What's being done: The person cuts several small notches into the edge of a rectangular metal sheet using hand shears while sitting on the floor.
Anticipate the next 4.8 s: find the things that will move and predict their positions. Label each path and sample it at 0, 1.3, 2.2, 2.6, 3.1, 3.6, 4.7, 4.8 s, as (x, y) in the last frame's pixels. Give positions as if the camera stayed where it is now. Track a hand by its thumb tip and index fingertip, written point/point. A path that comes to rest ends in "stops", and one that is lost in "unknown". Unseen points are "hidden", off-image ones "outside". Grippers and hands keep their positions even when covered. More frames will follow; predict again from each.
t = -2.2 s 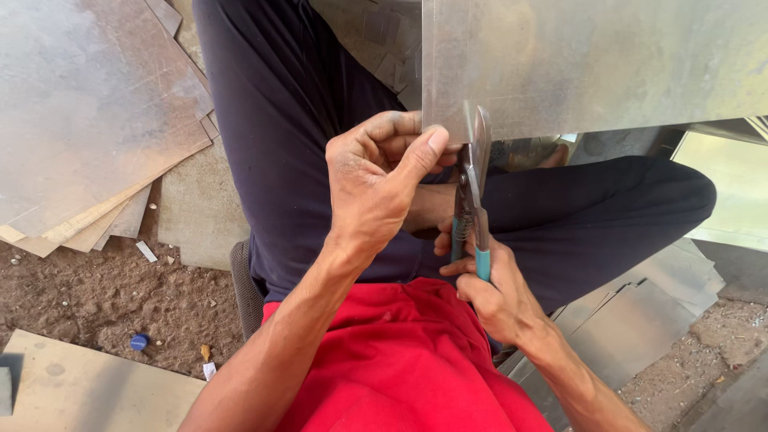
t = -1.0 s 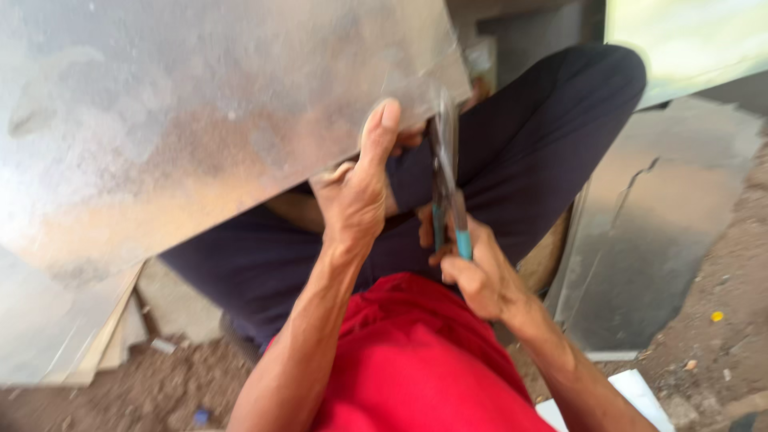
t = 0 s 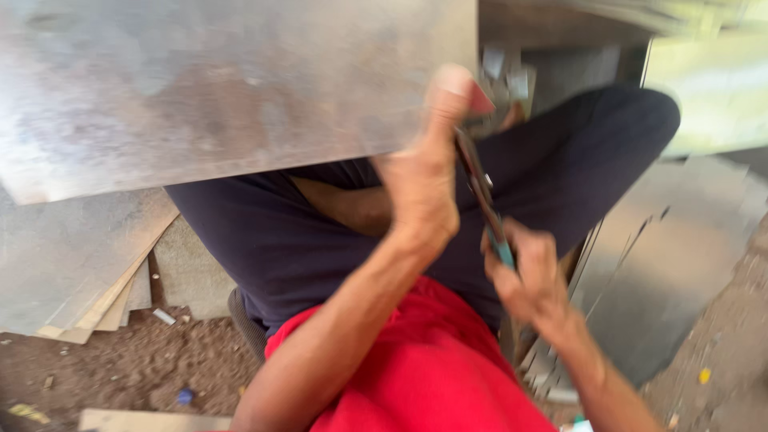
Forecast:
teal-handled metal shears: (482, 196) (376, 183) (478, 188) (480, 180) (499, 195) (480, 195) (372, 176) (373, 177)
rectangular metal sheet: (234, 82) (360, 53) (287, 70) (297, 69) (271, 68) (240, 69) (407, 36) (370, 61)
left hand: (456, 88)/(418, 77) (286, 148)/(287, 139) (461, 111)/(459, 98) (464, 116)/(461, 105) (501, 85)/(463, 68) outside (238, 98)/(254, 122) (234, 33)/(256, 93)
right hand: (496, 249)/(494, 244) (396, 257)/(383, 244) (457, 263)/(439, 214) (466, 251)/(451, 224) (495, 244)/(489, 237) (470, 255)/(461, 253) (389, 243)/(384, 241) (390, 245)/(388, 246)

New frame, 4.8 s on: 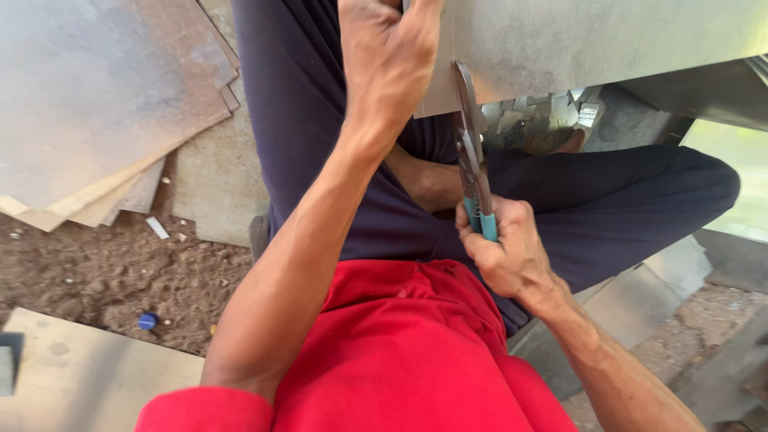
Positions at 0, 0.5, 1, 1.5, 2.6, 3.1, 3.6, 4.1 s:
teal-handled metal shears: (473, 158) (546, 214) (553, 186) (541, 187) (470, 174) (472, 143) (506, 188) (548, 176)
rectangular metal sheet: (576, 42) outside (543, 21) (638, 13) outside outside outside outside
left hand: outside/(420, 29) (560, 106)/(554, 102) (568, 124)/(564, 105) (576, 90)/(554, 73) (435, 65)/(431, 59) (439, 64)/(436, 62) (472, 7)/(451, 80) (570, 101)/(559, 91)
right hand: (469, 232)/(464, 232) (513, 270)/(498, 222) (525, 251)/(513, 206) (542, 242)/(543, 227) (467, 255)/(441, 201) (463, 221)/(453, 209) (521, 255)/(494, 222) (512, 241)/(505, 191)

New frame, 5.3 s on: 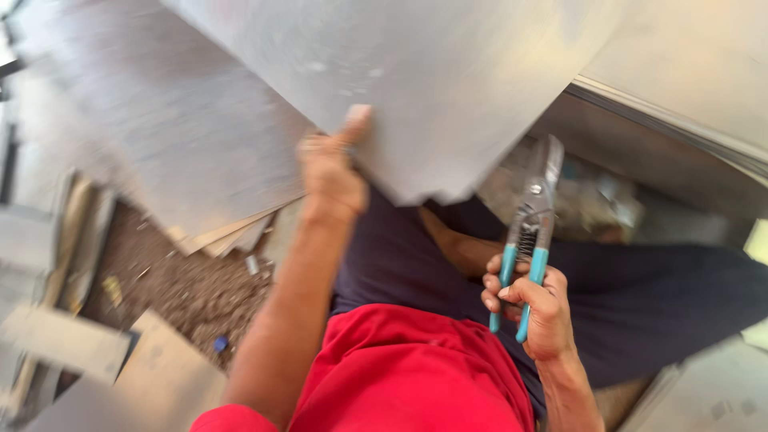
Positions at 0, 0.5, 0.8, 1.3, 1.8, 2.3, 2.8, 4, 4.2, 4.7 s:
teal-handled metal shears: (532, 222) (394, 233) (492, 246) (532, 249) (529, 241) (539, 253) (525, 229) (566, 285) (573, 280) (556, 288)
rectangular metal sheet: (414, 66) (190, 79) (310, 120) stops
rectangular metal sheet with white stains: (696, 66) (696, 66) (696, 66) (696, 66) (681, 42) (670, 105) (643, 142) (469, 124) (469, 126) (468, 120)
left hand: (358, 108)/(347, 97) (174, 87)/(169, 77) outside (462, 3)/outside outside (498, 149)/(504, 144) (497, 156)/(502, 152) (590, 218)/(590, 215) (586, 221)/(585, 216) (575, 199)/(564, 197)
right hand: (511, 291)/(493, 270) (417, 294)/(400, 287) (485, 301)/(470, 288) (512, 307)/(498, 291) (517, 306)/(504, 287) (523, 321)/(507, 283) (504, 296)/(498, 256) (525, 335)/(527, 290) (536, 330)/(536, 287) (547, 338)/(552, 325)

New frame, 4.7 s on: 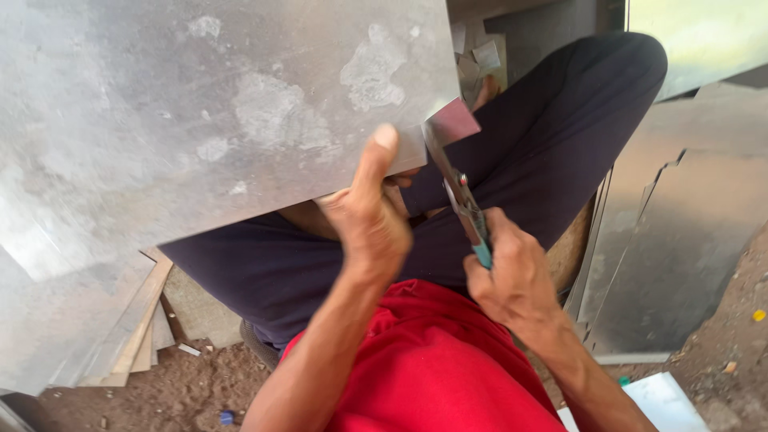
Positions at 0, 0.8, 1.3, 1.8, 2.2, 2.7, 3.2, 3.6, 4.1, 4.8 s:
teal-handled metal shears: (458, 196) (430, 209) (375, 193) (386, 194) (472, 199) (459, 182) (478, 182) (493, 193) (406, 206) (356, 179)
rectangular metal sheet with white stains: (222, 114) (386, 53) (368, 52) (365, 83) (214, 106) (251, 106) (204, 115) (209, 132) (334, 48) (320, 55)
left hand: (386, 136)/(383, 126) (277, 179)/(277, 160) (275, 173)/(277, 159) (214, 78)/(244, 132) (382, 123)/(386, 117) (421, 120)/(419, 107) (445, 108)/(416, 92) (259, 183)/(244, 170) (256, 167)/(271, 157) (243, 179)/(245, 163)
right hand: (480, 253)/(478, 234) (456, 294)/(434, 264) (403, 276)/(380, 234) (410, 262)/(408, 259) (466, 276)/(442, 230) (456, 260)/(437, 223) (500, 241)/(497, 229) (500, 247)/(496, 242) (437, 283)/(413, 260) (385, 253)/(373, 242)

